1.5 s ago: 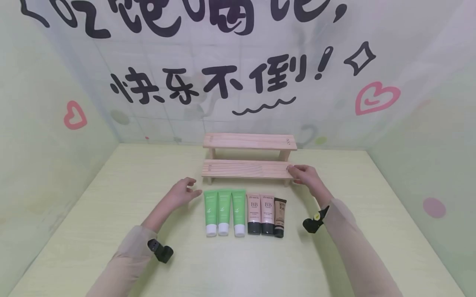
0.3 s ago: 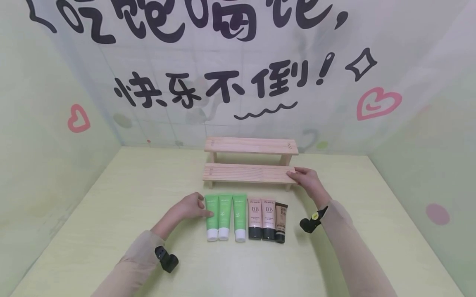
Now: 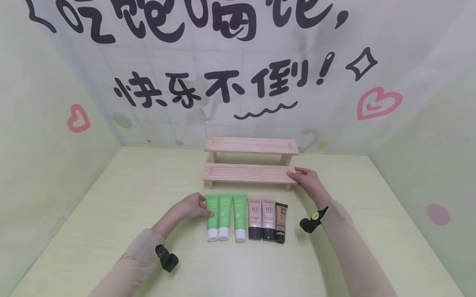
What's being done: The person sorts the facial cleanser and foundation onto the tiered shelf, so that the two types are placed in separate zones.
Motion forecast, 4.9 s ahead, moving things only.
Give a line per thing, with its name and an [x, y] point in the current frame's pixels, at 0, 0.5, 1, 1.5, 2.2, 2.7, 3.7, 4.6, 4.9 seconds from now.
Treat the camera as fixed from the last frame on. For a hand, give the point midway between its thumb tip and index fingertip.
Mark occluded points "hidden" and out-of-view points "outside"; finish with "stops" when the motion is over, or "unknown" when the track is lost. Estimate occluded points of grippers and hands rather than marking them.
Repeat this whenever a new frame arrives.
green facial cleanser tube: [212, 217] [214, 216] [213, 216] [212, 215] [212, 211] [215, 204] [228, 196] [236, 191] [239, 189]
left hand: [208, 208] [214, 217] [212, 217] [213, 216] [213, 210] [216, 204] [229, 195] [237, 190] [239, 188]

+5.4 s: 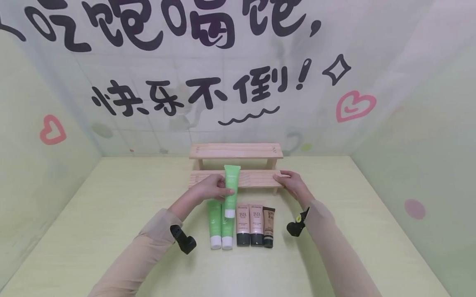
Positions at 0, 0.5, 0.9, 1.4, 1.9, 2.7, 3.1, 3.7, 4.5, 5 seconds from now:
green facial cleanser tube: [231, 191] [235, 187] [237, 184] [243, 181] [245, 174] [250, 166] [251, 161] [254, 151] [260, 139] [260, 134]
left hand: [232, 190] [236, 186] [238, 183] [244, 180] [248, 173] [252, 165] [253, 160] [256, 151] [261, 137] [261, 131]

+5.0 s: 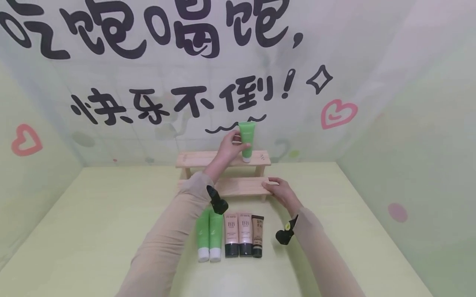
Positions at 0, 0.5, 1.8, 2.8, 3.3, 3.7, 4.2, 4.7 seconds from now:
left hand: [248, 138] [254, 138] [246, 145] [234, 157] [228, 165] [225, 169] [214, 180] [206, 192]

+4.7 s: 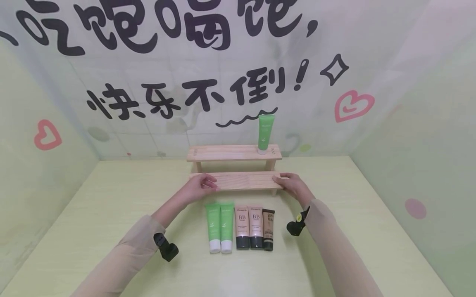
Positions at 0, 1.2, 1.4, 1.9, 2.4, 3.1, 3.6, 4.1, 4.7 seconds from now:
green facial cleanser tube: [214, 228] [214, 228] [214, 228] [213, 228] [214, 228] [216, 227] [215, 225] [216, 219] [223, 208]
left hand: [217, 187] [208, 208] [207, 213] [209, 217] [213, 221] [216, 227] [215, 225] [217, 218] [224, 206]

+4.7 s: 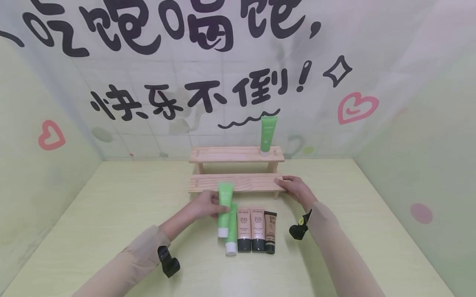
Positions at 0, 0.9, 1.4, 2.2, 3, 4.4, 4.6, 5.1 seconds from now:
green facial cleanser tube: [225, 210] [232, 191] [239, 179] [243, 165] [244, 152] [241, 138] stops
left hand: [226, 207] [233, 189] [241, 179] [243, 165] [245, 150] [241, 134] stops

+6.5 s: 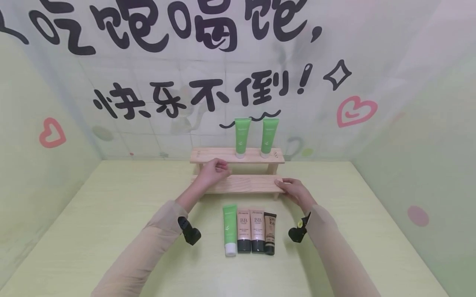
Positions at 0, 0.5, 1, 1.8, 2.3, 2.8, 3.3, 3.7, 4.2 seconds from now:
green facial cleanser tube: [231, 230] [231, 230] [231, 230] [231, 230] [229, 228] [231, 227] [230, 226] [229, 227] [224, 219]
left hand: [230, 168] [228, 184] [223, 194] [224, 216] [225, 223] [232, 224] [230, 225] [229, 225] [225, 216]

